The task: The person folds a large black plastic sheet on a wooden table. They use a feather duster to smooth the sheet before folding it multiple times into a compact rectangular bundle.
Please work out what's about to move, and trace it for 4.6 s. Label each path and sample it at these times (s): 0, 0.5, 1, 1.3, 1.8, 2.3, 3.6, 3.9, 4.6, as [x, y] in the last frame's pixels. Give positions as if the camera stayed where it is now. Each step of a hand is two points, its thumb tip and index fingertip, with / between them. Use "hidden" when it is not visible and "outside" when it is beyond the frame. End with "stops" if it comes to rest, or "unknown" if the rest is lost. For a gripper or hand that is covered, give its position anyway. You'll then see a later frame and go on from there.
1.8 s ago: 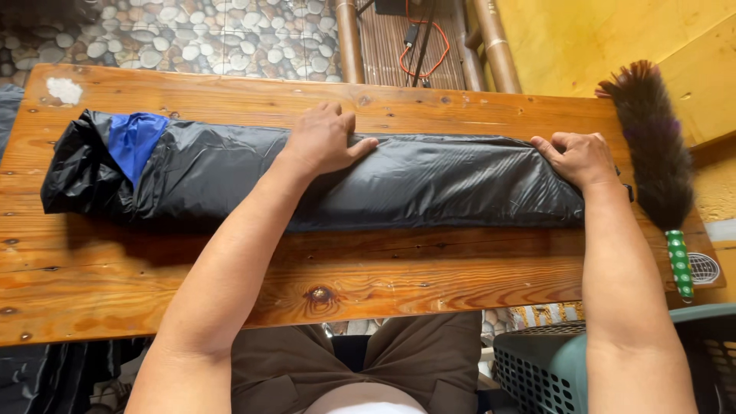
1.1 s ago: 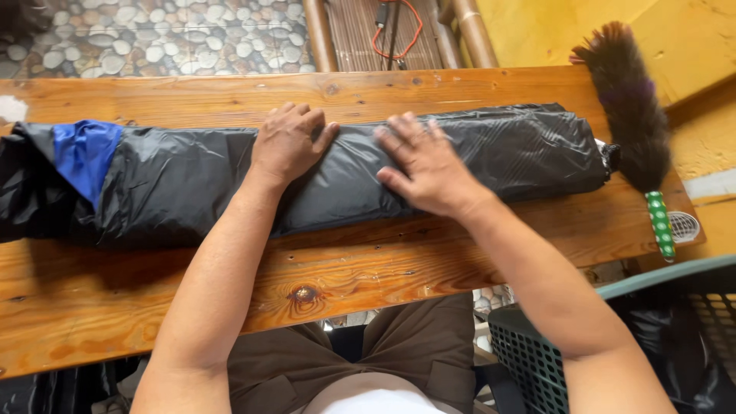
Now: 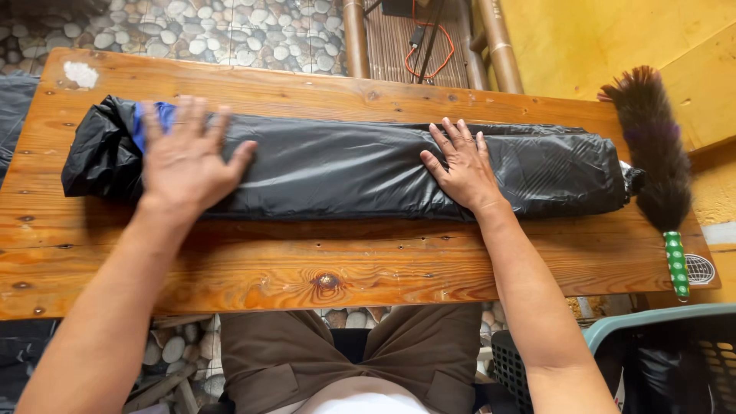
feather duster with green handle: [658, 176] [658, 176] [658, 176] [658, 176] [658, 176] [658, 176] [424, 201] [267, 232] [231, 306]
left hand: [259, 144]/[235, 113] [224, 150]/[202, 115] [211, 153]/[166, 120] [298, 152]/[273, 111] [308, 164]/[284, 120] [253, 156]/[224, 115] [221, 143]/[211, 117] [214, 154]/[204, 113] [166, 121]/[179, 104]
right hand: [423, 157]/[430, 127] [425, 155]/[431, 127] [424, 157]/[430, 127] [424, 154]/[430, 128] [528, 138]/[542, 122] [551, 137]/[565, 128] [425, 281]/[430, 218] [336, 315]/[326, 267] [325, 353]/[312, 301]

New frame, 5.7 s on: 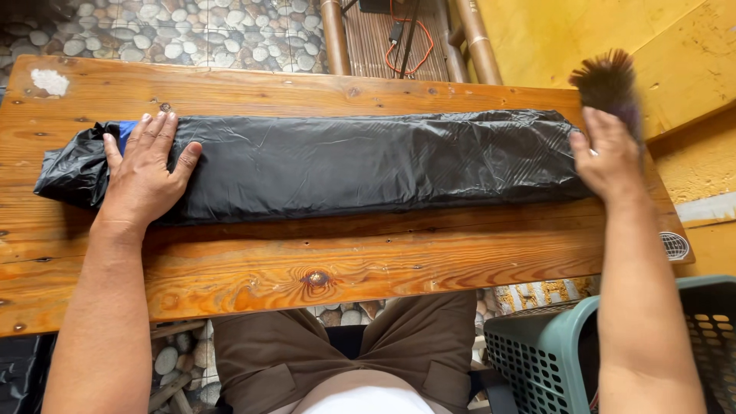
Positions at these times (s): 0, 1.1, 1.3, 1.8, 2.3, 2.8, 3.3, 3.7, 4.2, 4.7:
black plastic sheet with blue patch: [333, 164] [313, 167] [323, 169] [318, 163] [330, 164] [339, 164] [340, 163] [342, 159] [349, 161] [353, 160]
left hand: [198, 149]/[174, 117] [201, 147]/[176, 119] [200, 143]/[178, 118] [191, 143]/[178, 117] [167, 161]/[136, 127] [126, 154]/[67, 121] [68, 185]/[63, 192] [146, 181]/[100, 164] [162, 180]/[112, 153] [167, 188]/[130, 149]
right hand: [576, 138]/[589, 110] [301, 157]/[300, 115] [266, 170]/[263, 132] [206, 165]/[192, 125] [196, 175]/[190, 142] [175, 175]/[170, 139] stops

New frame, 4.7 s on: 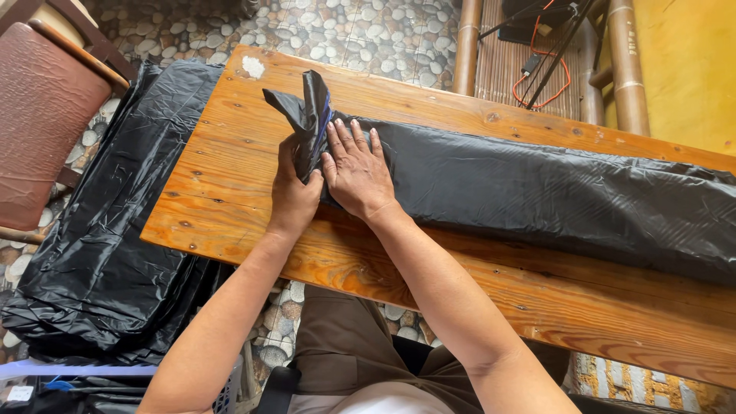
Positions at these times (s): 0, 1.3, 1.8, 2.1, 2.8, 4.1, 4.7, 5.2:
black plastic sheet with blue patch: [483, 184] [517, 194] [520, 193] [520, 193] [523, 194] [539, 196] [569, 203] [575, 203]
left hand: [316, 170]/[302, 131] [352, 165]/[352, 143] [366, 173]/[361, 139] [361, 182]/[363, 139] [334, 160]/[302, 156] [375, 169]/[350, 144] [392, 193]/[396, 145] [385, 202]/[404, 155]
right hand: [323, 157]/[328, 126] [371, 163]/[369, 132] [362, 148]/[366, 109] [332, 139]/[346, 115] [334, 141]/[343, 117] [401, 125]/[405, 96] [454, 127]/[447, 129] [441, 162]/[468, 124]

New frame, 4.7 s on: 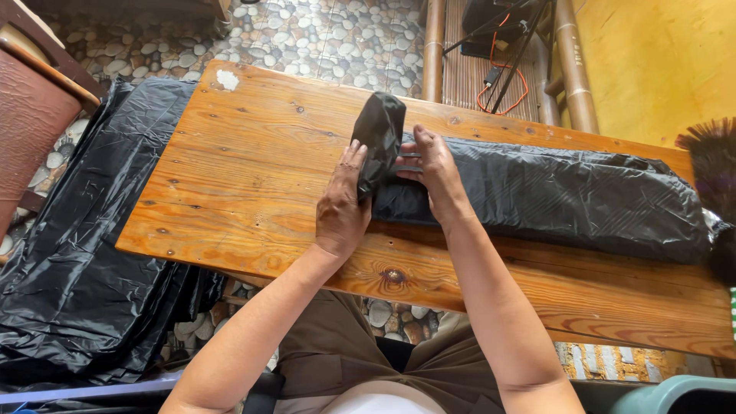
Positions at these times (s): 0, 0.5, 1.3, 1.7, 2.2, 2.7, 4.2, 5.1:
black plastic sheet with blue patch: [523, 191] [529, 191] [527, 189] [526, 192] [530, 191] [532, 189] [533, 190] [549, 190]
left hand: [365, 191]/[365, 145] [359, 201]/[373, 154] [395, 178]/[398, 140] [413, 171]/[403, 146] [388, 150]/[373, 129] [399, 154]/[395, 134] [421, 181]/[385, 165] [426, 204]/[392, 152]
right hand: [417, 128]/[412, 131] [409, 161]/[432, 127] [397, 162]/[408, 139] [448, 132]/[461, 101] [401, 149]/[406, 128] [412, 151]/[415, 127] [421, 151]/[419, 130] [425, 161]/[430, 126]

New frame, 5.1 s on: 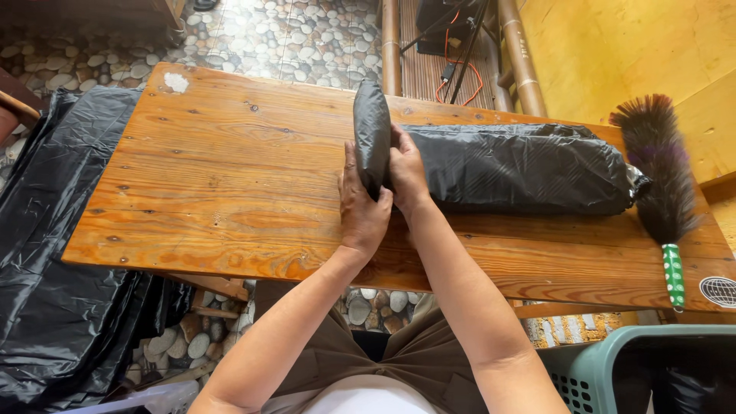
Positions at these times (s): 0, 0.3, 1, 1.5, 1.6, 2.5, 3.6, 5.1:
black plastic sheet with blue patch: [495, 169] [490, 177] [490, 170] [494, 172] [493, 174] [491, 173] [463, 180] [448, 185]
left hand: [383, 191]/[345, 143] [370, 191]/[350, 136] [385, 210]/[384, 152] [388, 209]/[398, 169] [391, 203]/[399, 165] [423, 169]/[411, 143] [418, 176]/[407, 146] [415, 158]/[415, 149]
right hand: [381, 152]/[383, 118] [389, 157]/[390, 135] [420, 138]/[420, 123] [405, 156]/[413, 129] [405, 159]/[413, 134] [421, 169]/[423, 145] [550, 169]/[552, 155] [537, 167]/[544, 159]

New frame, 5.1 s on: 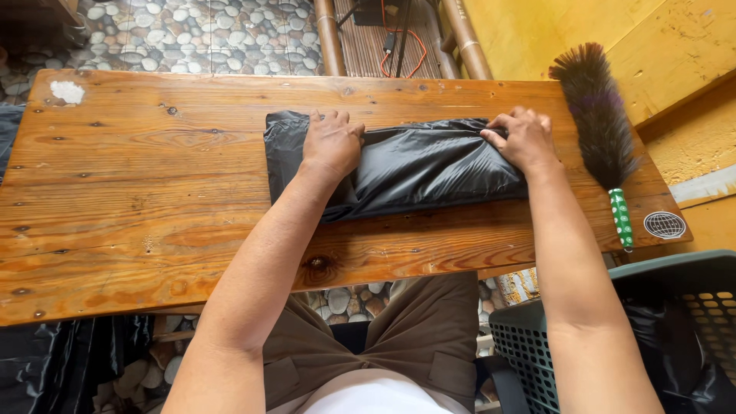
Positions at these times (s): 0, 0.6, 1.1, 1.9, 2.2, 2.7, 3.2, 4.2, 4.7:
black plastic sheet with blue patch: [400, 164] [409, 166] [411, 165] [410, 167] [406, 168] [405, 166] [407, 164] [424, 151] [350, 158]
left hand: [361, 141]/[360, 131] [363, 144]/[359, 135] [355, 126]/[352, 104] [362, 166]/[354, 147] [360, 166]/[351, 147] [362, 168]/[351, 145] [369, 169]/[351, 145] [368, 170]/[350, 142] [367, 184]/[354, 147]
right hand: [484, 133]/[490, 123] [359, 223]/[356, 204] [349, 221]/[340, 186] [385, 191]/[381, 161] [432, 166]/[442, 141] [457, 152]/[465, 133] [523, 191]/[538, 196] [458, 166]/[472, 169] [372, 196]/[367, 130]

